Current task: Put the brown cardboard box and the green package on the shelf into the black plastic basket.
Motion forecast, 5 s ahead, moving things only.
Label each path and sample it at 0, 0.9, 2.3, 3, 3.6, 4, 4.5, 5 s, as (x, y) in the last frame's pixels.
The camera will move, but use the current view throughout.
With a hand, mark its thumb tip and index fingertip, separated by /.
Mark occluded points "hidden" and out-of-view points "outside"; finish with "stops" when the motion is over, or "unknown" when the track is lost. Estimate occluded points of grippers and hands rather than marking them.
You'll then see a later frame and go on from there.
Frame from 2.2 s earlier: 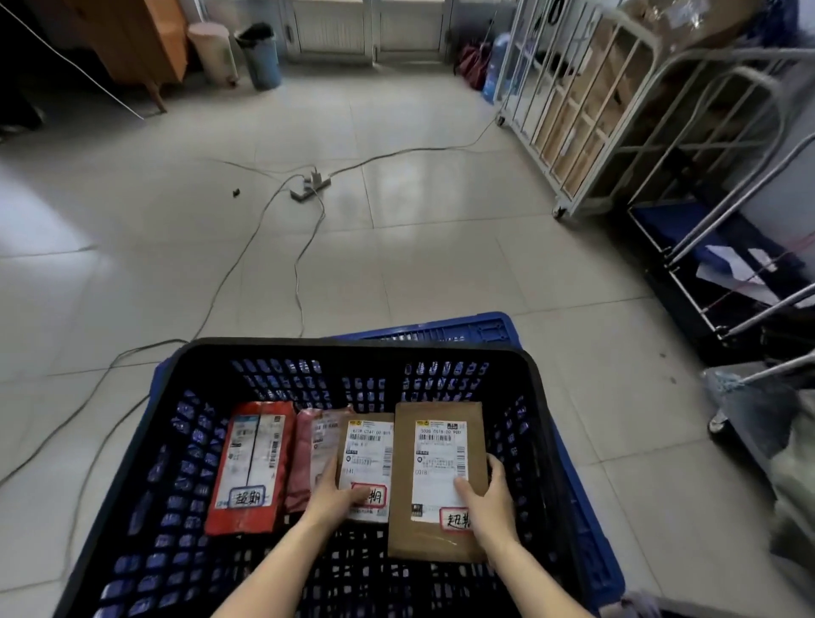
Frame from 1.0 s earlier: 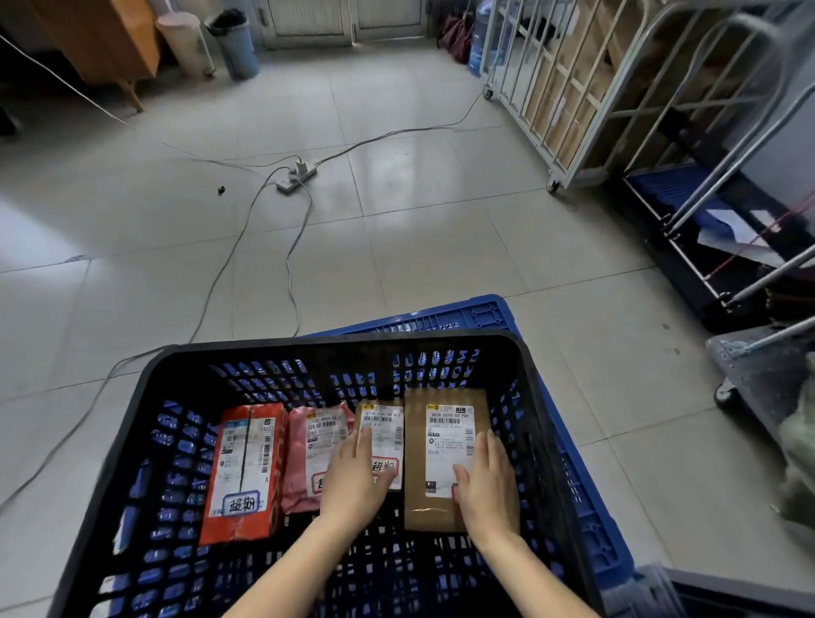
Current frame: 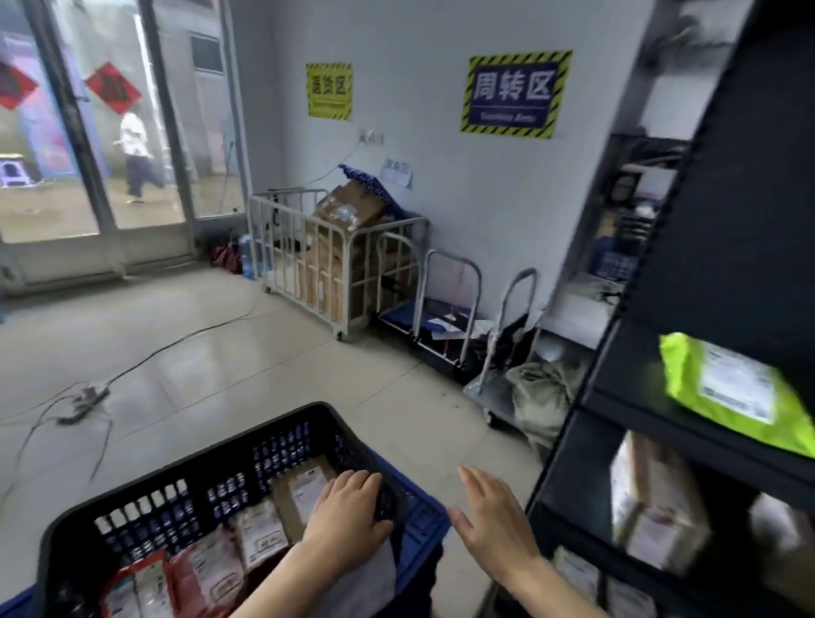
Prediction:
left hand: (395, 509)/(385, 460) outside unknown
right hand: (445, 495)/(455, 455) outside unknown

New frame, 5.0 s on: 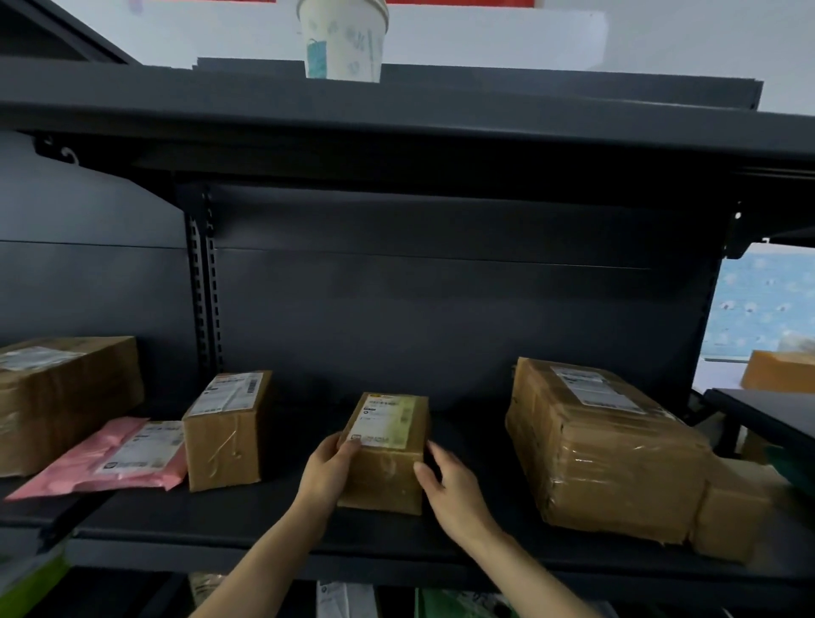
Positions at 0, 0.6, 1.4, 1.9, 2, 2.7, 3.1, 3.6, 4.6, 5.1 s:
small brown box with yellowish taped label: (386, 452) (367, 457) stops
large taped brown cardboard box: (606, 449) (606, 449) (482, 416) (474, 431) stops
small brown box with white label and red-bordered sticker: (730, 507) (730, 507) (730, 507) (730, 507) (730, 507) (663, 479) (675, 486) (632, 576) outside outside
left hand: (359, 436)/(352, 430) (529, 409)/(502, 381) (451, 444)/(430, 408) (491, 436)/(468, 395) (541, 459)/(531, 414) (670, 522)/(636, 484) (699, 540)/(657, 478) outside/(568, 559) outside outside
right hand: (415, 458)/(423, 431) (660, 424)/(666, 399) (538, 479)/(538, 435) (577, 457)/(571, 416) (637, 451)/(641, 415) (727, 509)/(724, 489) (725, 551)/(732, 517) outside/(784, 615) outside outside

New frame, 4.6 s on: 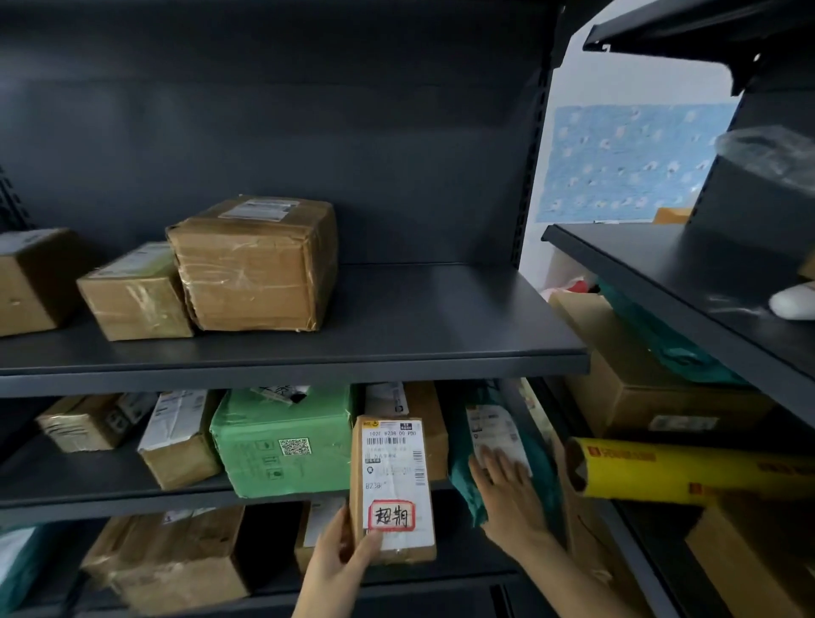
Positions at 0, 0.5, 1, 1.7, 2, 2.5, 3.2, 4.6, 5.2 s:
small brown box with white label and red-bordered sticker: (392, 488) (412, 470) (358, 484) (298, 496) (313, 503) (352, 507) (268, 524) (103, 488) (128, 487)
teal plastic mailer with white label: (502, 452) (512, 465) (517, 458) stops
medium brown cardboard box with white label: (420, 420) (420, 420) (420, 420) (399, 422) (412, 435) (434, 460) (417, 428) stops
green cardboard box: (283, 440) (283, 440) (283, 440) (283, 440) (283, 440) (283, 440) (283, 440) (284, 460) (296, 465)
left hand: (389, 531)/(379, 510) (400, 506)/(399, 489) (346, 523)/(351, 508) (296, 530)/(290, 520) (308, 532)/(290, 514) (330, 525)/(317, 517) (242, 558)/(232, 547) (92, 501)/(114, 485) (117, 502)/(126, 490)
right hand: (481, 512)/(470, 449) (517, 570)/(495, 519) (413, 451)/(414, 401) (353, 446)/(388, 407) (373, 488)/(408, 434) (435, 491)/(459, 454) (380, 445)/(407, 406) (283, 475)/(301, 423) (298, 555)/(298, 505)

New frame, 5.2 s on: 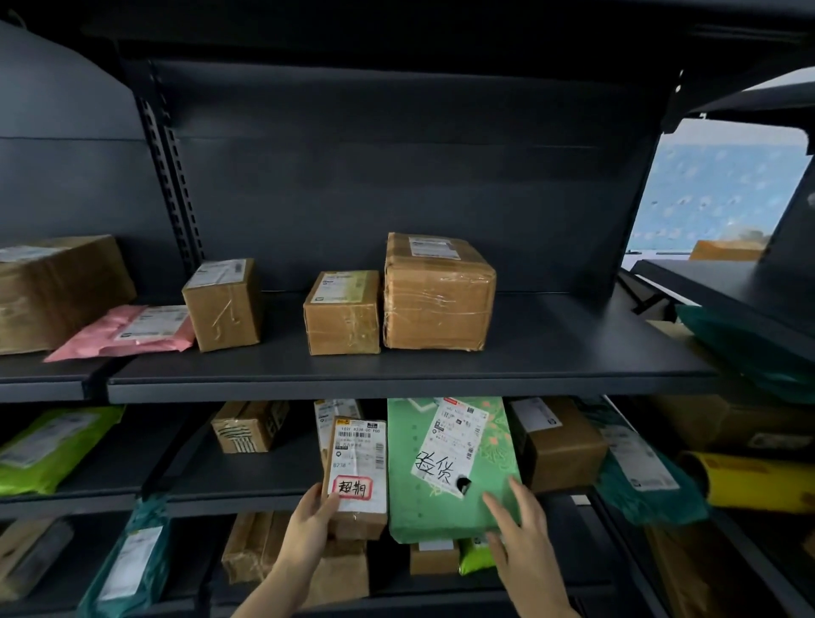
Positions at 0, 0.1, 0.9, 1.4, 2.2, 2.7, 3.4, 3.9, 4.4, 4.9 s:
small brown box with white label and red-bordered sticker: (357, 477) (357, 476) (310, 482) (269, 478) (271, 473) (269, 475) (230, 474) (154, 466) (139, 450) (140, 455)
green cardboard box: (452, 468) (453, 467) (449, 447) (461, 442) stops
small brown box with plain white shipping label: (334, 415) (334, 415) (334, 415) (334, 415) (341, 466) (341, 461) (356, 435) (348, 437) stops
left hand: (336, 490)/(325, 483) (338, 489)/(325, 483) (292, 503)/(284, 496) (252, 495)/(250, 495) (247, 487)/(244, 485) (247, 490)/(241, 489) (209, 494)/(207, 492) (133, 483)/(132, 481) (112, 466)/(116, 460) (114, 475)/(121, 463)
right hand: (487, 542)/(480, 499) (489, 519)/(480, 481) (478, 454)/(479, 426) (344, 478)/(348, 444) (304, 522)/(332, 472) (300, 525)/(333, 474) (329, 458)/(350, 421) (260, 484)/(275, 453) (197, 430)/(242, 415) (212, 458)/(250, 425)

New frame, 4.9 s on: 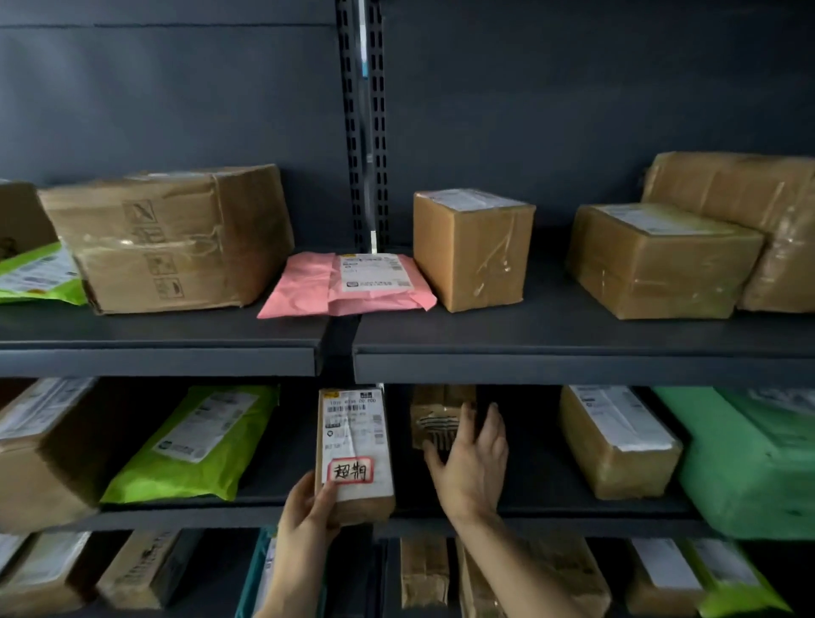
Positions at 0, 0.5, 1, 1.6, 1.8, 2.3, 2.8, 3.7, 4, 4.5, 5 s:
small brown box with white label and red-bordered sticker: (355, 454) (351, 439) (359, 469) (390, 478) (398, 479) (411, 505) (387, 600) outside hidden hidden hidden
long brown box with striped end and blue-bordered sticker: (442, 417) (440, 380) (465, 426) (466, 465) (470, 462) (498, 495) (542, 580) hidden hidden hidden hidden
left hand: (334, 481)/(329, 463) (326, 463)/(319, 446) (338, 497)/(331, 480) (370, 502)/(359, 486) (379, 503)/(367, 490) (395, 554)/(385, 520) outside unknown
right hand: (422, 459)/(464, 416) (401, 414)/(438, 381) (450, 493)/(471, 442) (469, 500)/(477, 443) (493, 458)/(499, 444) (516, 550)/(527, 486) outside/(599, 559) outside unknown

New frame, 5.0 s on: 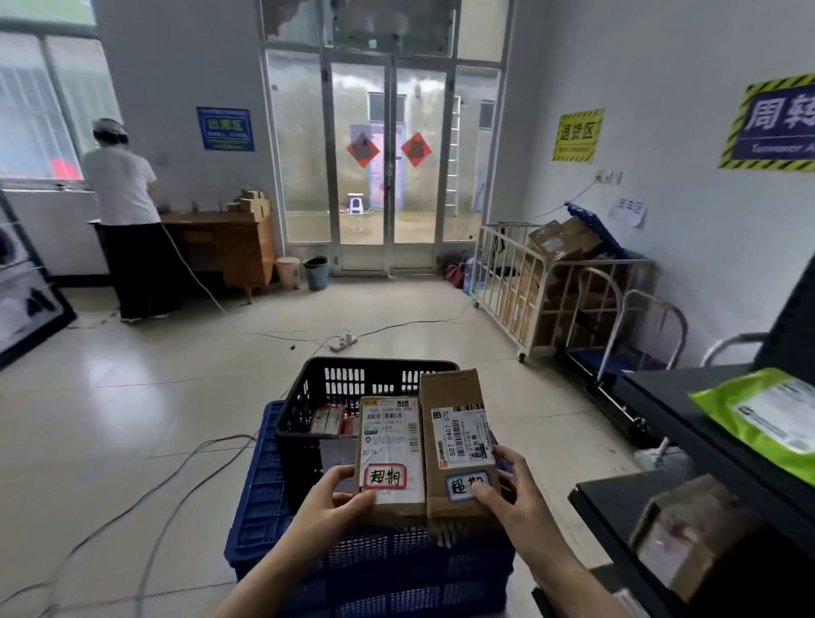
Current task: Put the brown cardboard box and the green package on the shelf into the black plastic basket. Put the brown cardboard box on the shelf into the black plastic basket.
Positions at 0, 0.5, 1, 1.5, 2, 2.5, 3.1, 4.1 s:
small brown box with white label and red-bordered sticker: (391, 457) (361, 400) (340, 378) (335, 403) (329, 414) (330, 405) (330, 405) hidden
long brown box with striped end and blue-bordered sticker: (458, 450) (402, 379) (364, 350) (360, 374) (357, 393) (356, 387) (356, 387) hidden
left hand: (376, 495)/(370, 472) (351, 419)/(344, 406) (330, 391)/(326, 387) (326, 411)/(320, 409) (323, 419)/(315, 417) (333, 406)/(323, 398) (368, 392)/(369, 380) (537, 544)/(564, 522)
right hand: (471, 481)/(485, 447) (415, 407)/(426, 387) (377, 382)/(387, 371) (366, 405)/(375, 398) (359, 422)/(370, 411) (369, 412)/(380, 403) (398, 401)/(410, 387) outside

